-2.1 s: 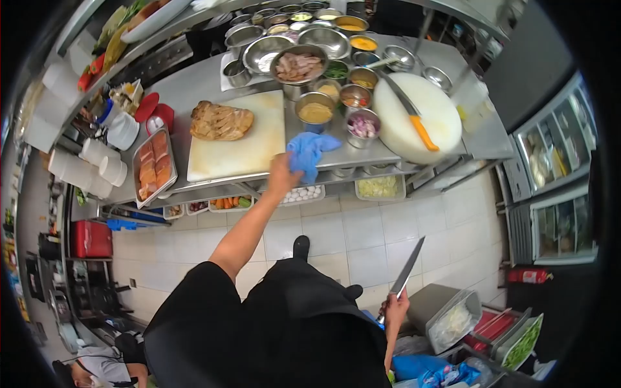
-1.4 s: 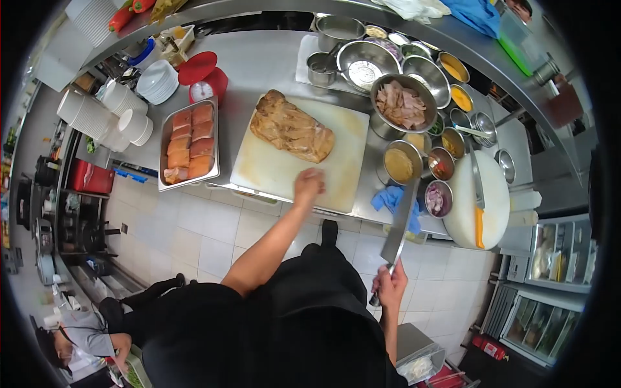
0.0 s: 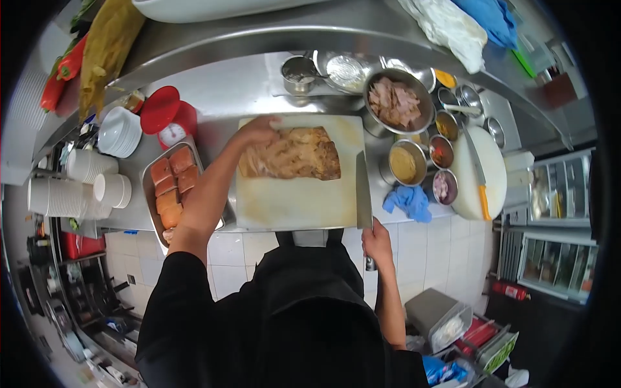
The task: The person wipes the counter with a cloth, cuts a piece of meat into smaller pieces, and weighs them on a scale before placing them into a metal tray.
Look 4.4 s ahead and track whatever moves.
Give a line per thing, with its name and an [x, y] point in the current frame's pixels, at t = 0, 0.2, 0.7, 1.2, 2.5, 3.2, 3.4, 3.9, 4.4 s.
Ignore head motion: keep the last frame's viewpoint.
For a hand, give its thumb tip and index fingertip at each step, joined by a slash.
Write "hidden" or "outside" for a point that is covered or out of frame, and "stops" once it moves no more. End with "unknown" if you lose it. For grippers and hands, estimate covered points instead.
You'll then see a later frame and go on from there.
steel cleaver: [364, 194] [365, 195] [369, 195] [370, 196] [369, 195] [368, 192] [368, 193] [355, 178] [308, 173]
large slab of pork belly: [291, 154] [287, 154] [291, 149] [298, 149] [291, 154] [284, 152] [286, 153] [290, 160] [271, 166]
left hand: [276, 142]/[280, 131] [319, 151]/[307, 125] [326, 177]/[334, 150] [331, 175]/[344, 148] [304, 195]/[300, 196] [334, 157]/[323, 141] [332, 160]/[320, 157] [308, 196]/[302, 195] [290, 200]/[286, 201]
right hand: [367, 226]/[363, 217] [369, 225]/[363, 217] [377, 224]/[372, 220] [378, 224]/[375, 217] [380, 221]/[377, 214] [377, 222]/[377, 210] [377, 219]/[376, 216] [366, 212]/[364, 217] [332, 200]/[338, 194]

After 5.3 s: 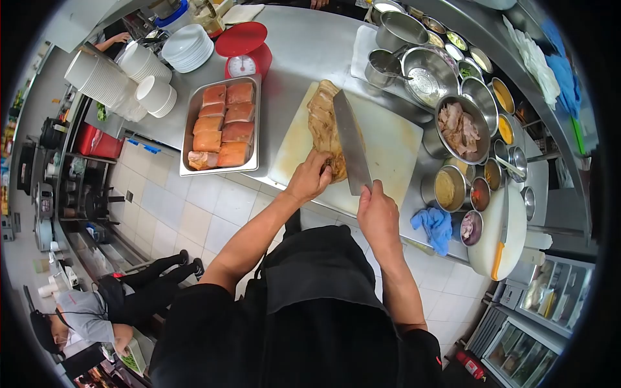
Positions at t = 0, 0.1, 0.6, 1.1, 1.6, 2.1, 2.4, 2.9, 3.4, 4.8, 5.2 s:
steel cleaver: [352, 145] [349, 144] [345, 145] [352, 146] [356, 147] [344, 149] [349, 150] [387, 155] [392, 166] [395, 164] [394, 156]
large slab of pork belly: [330, 128] [330, 127] [326, 129] [328, 128] [329, 126] [335, 126] [338, 129] [355, 129] [358, 127] [349, 124] [349, 127]
left hand: [329, 167]/[330, 156] [327, 165]/[327, 153] [323, 162]/[325, 154] [327, 159]/[326, 161] [331, 158]/[330, 163] [334, 162]/[331, 159] [332, 171]/[335, 157] [355, 177]/[355, 154] [366, 173]/[373, 160] [355, 171]/[355, 164] [323, 158]/[312, 155]
right hand: [365, 188]/[372, 189] [362, 187]/[369, 190] [358, 189]/[364, 191] [362, 190]/[368, 192] [367, 193]/[371, 196] [358, 190]/[361, 193] [359, 190]/[363, 194] [390, 191]/[391, 196] [392, 203]/[394, 206] [395, 195]/[403, 199] [394, 191]/[397, 196]

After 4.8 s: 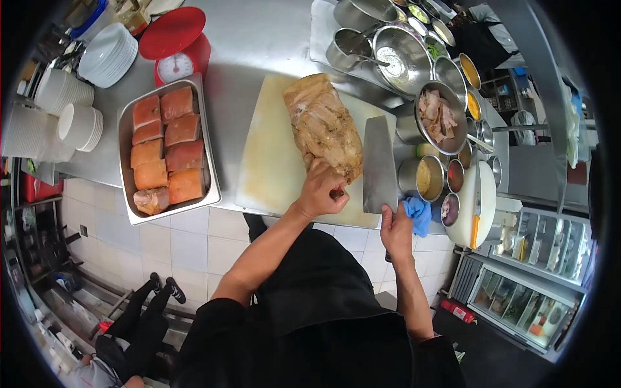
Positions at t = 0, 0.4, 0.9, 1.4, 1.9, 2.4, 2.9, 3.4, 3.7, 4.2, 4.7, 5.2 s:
steel cleaver: [379, 169] [379, 160] [375, 168] [376, 172] [379, 176] [373, 174] [376, 169] [393, 172] [387, 194] [392, 194] stops
large slab of pork belly: [324, 128] [325, 133] [326, 130] [326, 131] [326, 135] [322, 135] [320, 134] [329, 129] [329, 129] [329, 129] [329, 129] [338, 136]
bony meat scrap: hidden hidden hidden hidden hidden hidden [298, 184] [273, 179] [292, 173] [454, 132] hidden hidden
left hand: [339, 186]/[342, 181] [298, 174]/[284, 172] [332, 183]/[336, 164] [337, 180]/[326, 166] [323, 183]/[321, 168] [298, 179]/[302, 166] [301, 184]/[302, 183] [276, 183]/[270, 159] [277, 185]/[276, 142] [455, 135]/[457, 104] [311, 177]/[302, 169] [352, 177]/[343, 168]
right hand: [385, 204]/[391, 205] [383, 200]/[386, 203] [384, 204]/[385, 204] [381, 205]/[382, 202] [386, 207]/[388, 203] [383, 211]/[388, 208] [388, 204]/[391, 209] [392, 212]/[391, 215] [391, 227]/[390, 222] [390, 227]/[389, 221] [392, 224]/[391, 217] [393, 224]/[394, 218]

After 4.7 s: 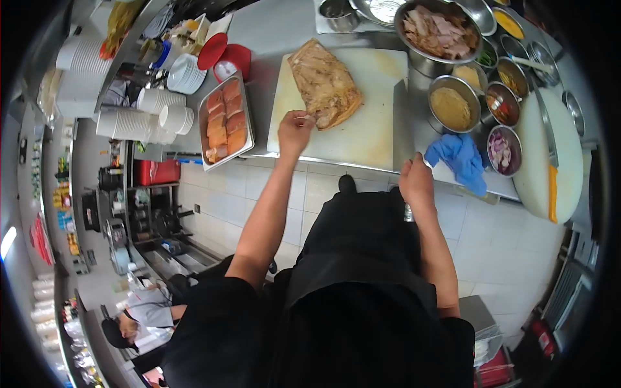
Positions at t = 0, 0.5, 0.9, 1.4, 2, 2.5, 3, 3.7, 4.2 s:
steel cleaver: [401, 130] [401, 129] [400, 128] [399, 128] [353, 115] [353, 141] [343, 132] [391, 149] [389, 145]
small meat scrap: hidden hidden hidden hidden hidden [331, 101] [308, 92] [381, 20] hidden
left hand: [312, 118]/[304, 113] [344, 109]/[333, 103] [344, 102]/[335, 103] [335, 101]/[329, 102] [333, 102]/[329, 104] [332, 103]/[327, 101] [307, 85]/[305, 84] [386, 23]/[382, 16] [295, 51]/[296, 54]
right hand: [407, 159]/[413, 155] [407, 158]/[413, 155] [407, 158]/[413, 152] [406, 159]/[410, 155] [365, 144]/[367, 153] [364, 167]/[367, 175] [345, 163]/[349, 170] [395, 182]/[393, 185] [393, 177]/[393, 176]

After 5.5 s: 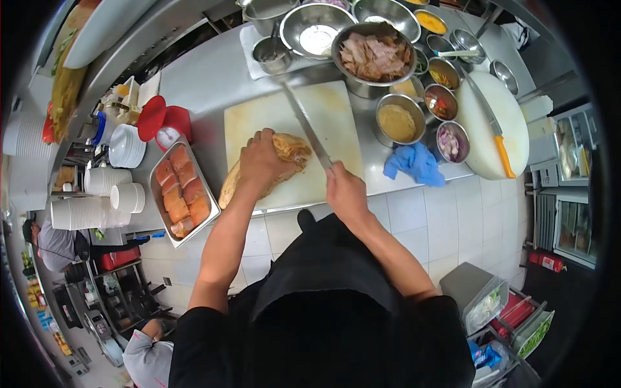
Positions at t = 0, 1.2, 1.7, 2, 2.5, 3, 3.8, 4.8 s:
steel cleaver: [308, 128] [306, 147] [367, 186] [366, 186] [368, 186] [321, 156] [333, 173] [260, 148]
large slab of pork belly: [264, 167] [256, 173] [248, 149] [248, 149] [248, 149] [250, 151] [282, 131] [281, 143]
browned meat end slice: hidden [301, 134] [324, 121] [326, 116] [367, 46] stops
left hand: [294, 166]/[274, 135] [288, 162]/[269, 135] [327, 126]/[317, 112] [333, 118]/[335, 112] [239, 129]/[230, 126] [227, 158]/[224, 147] [216, 127]/[216, 124] [252, 147]/[247, 142]
right hand: [328, 170]/[334, 172] [329, 176]/[334, 173] [377, 211]/[381, 211] [375, 211]/[380, 212] [376, 209]/[381, 209] [339, 186]/[344, 177] [349, 185]/[352, 189] [294, 175]/[294, 167]

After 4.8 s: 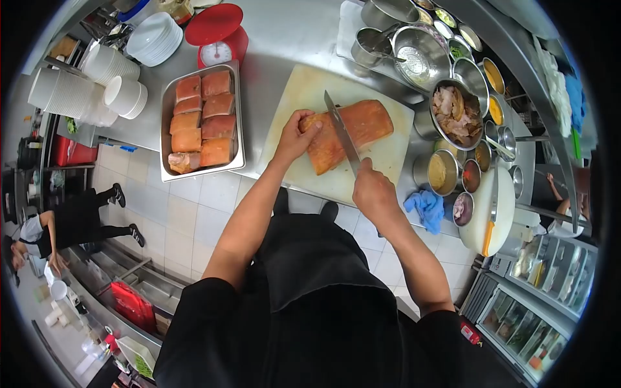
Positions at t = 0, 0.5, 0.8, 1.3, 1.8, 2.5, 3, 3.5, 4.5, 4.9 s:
steel cleaver: [343, 134] [345, 133] [343, 129] [329, 108] [334, 114] [341, 123] [343, 142] [346, 137] [346, 143] [364, 172]
large slab of pork belly: [346, 134] [351, 134] [352, 134] [355, 131] [360, 128] stops
left hand: [319, 122]/[313, 112] [327, 127]/[328, 113] [328, 126]/[327, 113] [328, 124]/[327, 114] [376, 92]/[379, 62] [371, 111]/[372, 82] [368, 110]/[370, 83] [373, 116]/[376, 89] [334, 116]/[317, 95] [334, 116]/[315, 94]
right hand: [364, 179]/[366, 171] [372, 179]/[374, 170] [368, 162]/[371, 151] [341, 139]/[350, 141] [323, 143]/[330, 140] [343, 145]/[346, 139] [350, 158]/[353, 156] [350, 162]/[351, 158] [356, 180]/[357, 175] [372, 214]/[373, 211]

